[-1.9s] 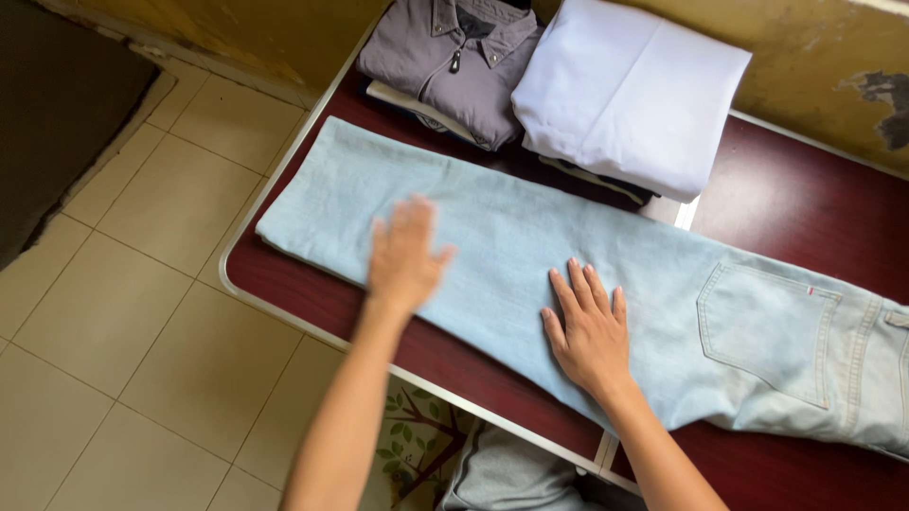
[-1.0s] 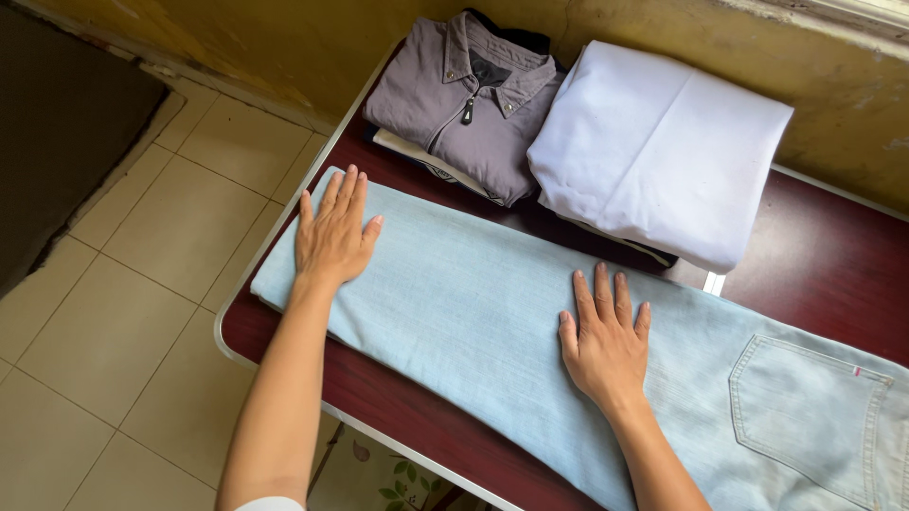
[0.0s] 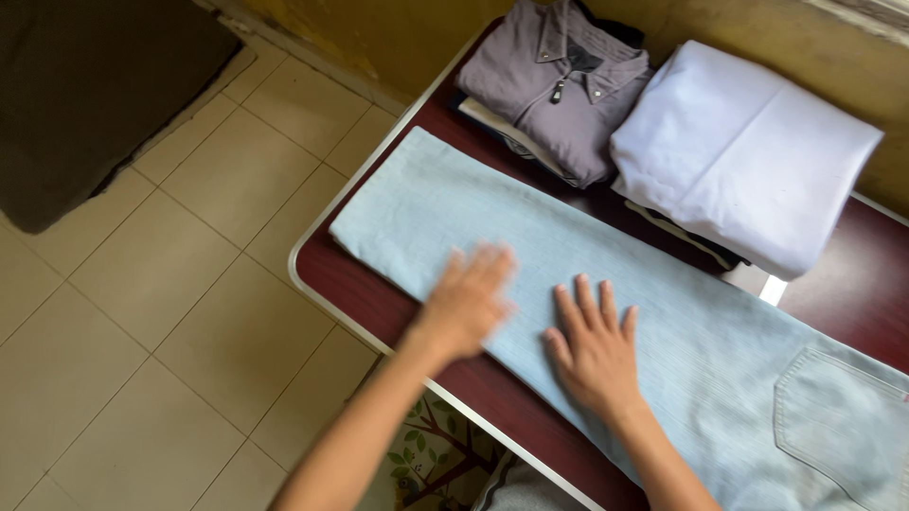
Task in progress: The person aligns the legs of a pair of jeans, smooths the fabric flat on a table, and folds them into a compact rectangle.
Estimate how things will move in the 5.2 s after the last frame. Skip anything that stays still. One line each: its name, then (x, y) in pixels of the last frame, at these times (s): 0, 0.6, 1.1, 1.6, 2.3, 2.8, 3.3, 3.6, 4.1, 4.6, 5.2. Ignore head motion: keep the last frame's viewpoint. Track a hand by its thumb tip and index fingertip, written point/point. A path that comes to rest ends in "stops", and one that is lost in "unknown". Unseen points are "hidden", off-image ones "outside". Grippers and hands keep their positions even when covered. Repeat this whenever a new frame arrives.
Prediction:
light blue jeans: (632, 326) (632, 326) (632, 326) (714, 378) (751, 410) (778, 424) (808, 427) (809, 427) (866, 462) (874, 474) (874, 474)
left hand: (521, 301)/(518, 248) (409, 243)/(393, 200) (394, 222)/(366, 199) (486, 248)/(495, 192) (756, 469)/(770, 434) outside (836, 487)/(845, 423) (817, 474)/(831, 416) (811, 471)/(827, 412) (789, 374)/(791, 306) (812, 438)/(834, 389)
right hand: (552, 327)/(564, 284) (541, 338)/(551, 294) (544, 342)/(555, 298) (559, 341)/(568, 297) (765, 383)/(759, 392) (888, 449)/(865, 445) outside outside outside outside (803, 433)/(824, 394)

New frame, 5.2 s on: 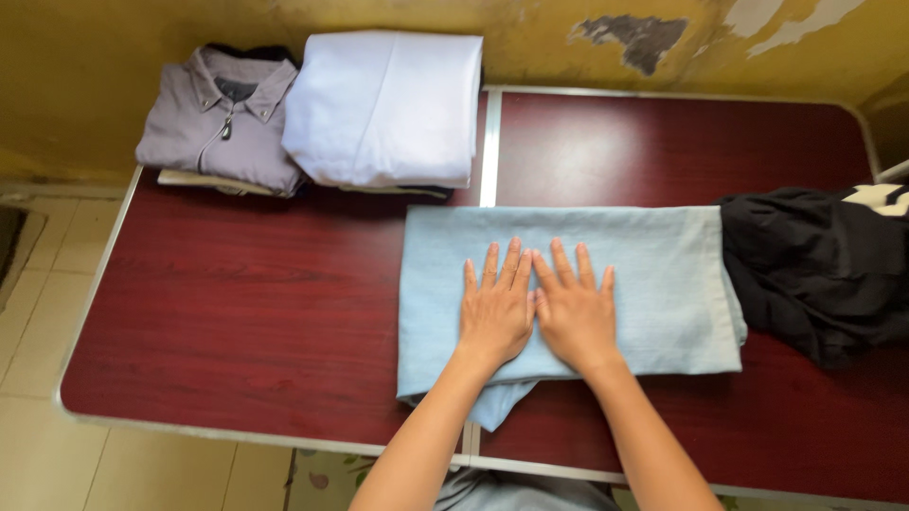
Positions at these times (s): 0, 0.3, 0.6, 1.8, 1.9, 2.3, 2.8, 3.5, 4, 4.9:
light blue jeans: (565, 295) (565, 295) (565, 295) (534, 300) (527, 302) (532, 298) (534, 296) (530, 291) (527, 296) (505, 342)
left hand: (537, 292)/(528, 246) (458, 314)/(436, 268) (465, 322)/(442, 280) (428, 377)/(438, 354) (435, 371)/(443, 347) (378, 360)/(390, 336) (410, 377)/(420, 374) (507, 304)/(503, 264) (448, 299)/(436, 253) (515, 300)/(503, 248)
right hand: (536, 292)/(535, 253) (576, 282)/(595, 242) (558, 292)/(581, 252) (478, 335)/(486, 294) (455, 363)/(457, 316) (486, 369)/(465, 330) (514, 358)/(477, 317) (514, 315)/(522, 274) (572, 286)/(590, 248) (537, 296)/(544, 255)

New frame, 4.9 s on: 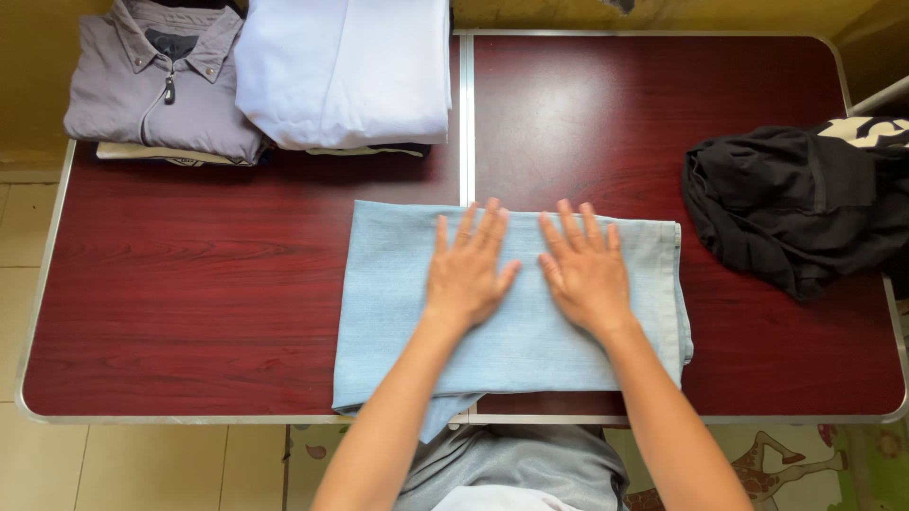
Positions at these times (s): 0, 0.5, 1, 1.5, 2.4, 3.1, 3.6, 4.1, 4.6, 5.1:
light blue jeans: (511, 305) (523, 308) (523, 308) (528, 303) (467, 289) (533, 284) (483, 283) (522, 288) (534, 287) (535, 283)
left hand: (517, 262)/(501, 210) (441, 243)/(408, 198) (423, 281)/(396, 236) (385, 283)/(340, 259) (340, 256)/(348, 231) (485, 203)/(494, 192) (346, 210)/(365, 192) (519, 225)/(496, 168) (617, 256)/(583, 201) (616, 258)/(587, 211)
right hand: (539, 256)/(543, 214) (560, 239)/(572, 197) (549, 279)/(561, 236) (526, 301)/(540, 256) (454, 281)/(443, 242) (476, 310)/(460, 291) (479, 375)/(445, 366) (574, 284)/(580, 241) (598, 263)/(603, 222) (621, 256)/(600, 238)

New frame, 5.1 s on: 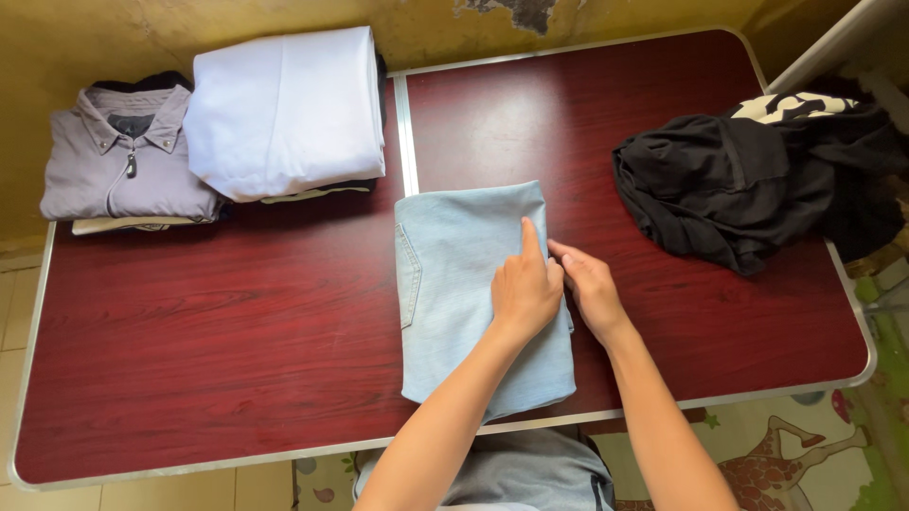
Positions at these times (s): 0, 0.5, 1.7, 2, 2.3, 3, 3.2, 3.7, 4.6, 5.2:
light blue jeans: (483, 295) (481, 297) (475, 294) (471, 272) (462, 276) (467, 286) (463, 287) (457, 288) (450, 281) (459, 285)
left hand: (552, 262)/(521, 220) (474, 290)/(484, 258) (472, 369)/(457, 306) (408, 297)/(435, 264) (381, 274)/(415, 238) (356, 291)/(355, 289) (341, 289)/(337, 280) (357, 321)/(340, 301) (387, 339)/(401, 330) (412, 365)/(418, 356)
right hand: (564, 259)/(546, 244) (496, 303)/(498, 260) (496, 218)/(509, 194) (523, 231)/(514, 190) (533, 268)/(544, 223) (388, 367)/(372, 318) (387, 366)/(373, 317) (391, 342)/(380, 306) (541, 278)/(556, 287) (567, 283)/(559, 282)

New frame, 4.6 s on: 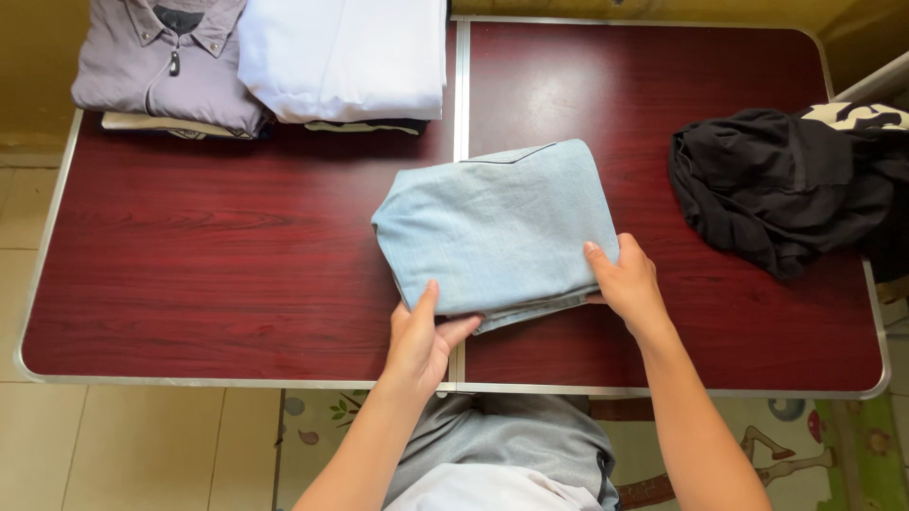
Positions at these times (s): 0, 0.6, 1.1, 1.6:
left hand: (431, 281)/(440, 276) (453, 310)/(454, 304) (475, 323)/(464, 318) (442, 262)/(425, 250)
right hand: (588, 244)/(597, 257) (616, 252)/(603, 251) (604, 251)/(615, 246) (572, 264)/(592, 258)

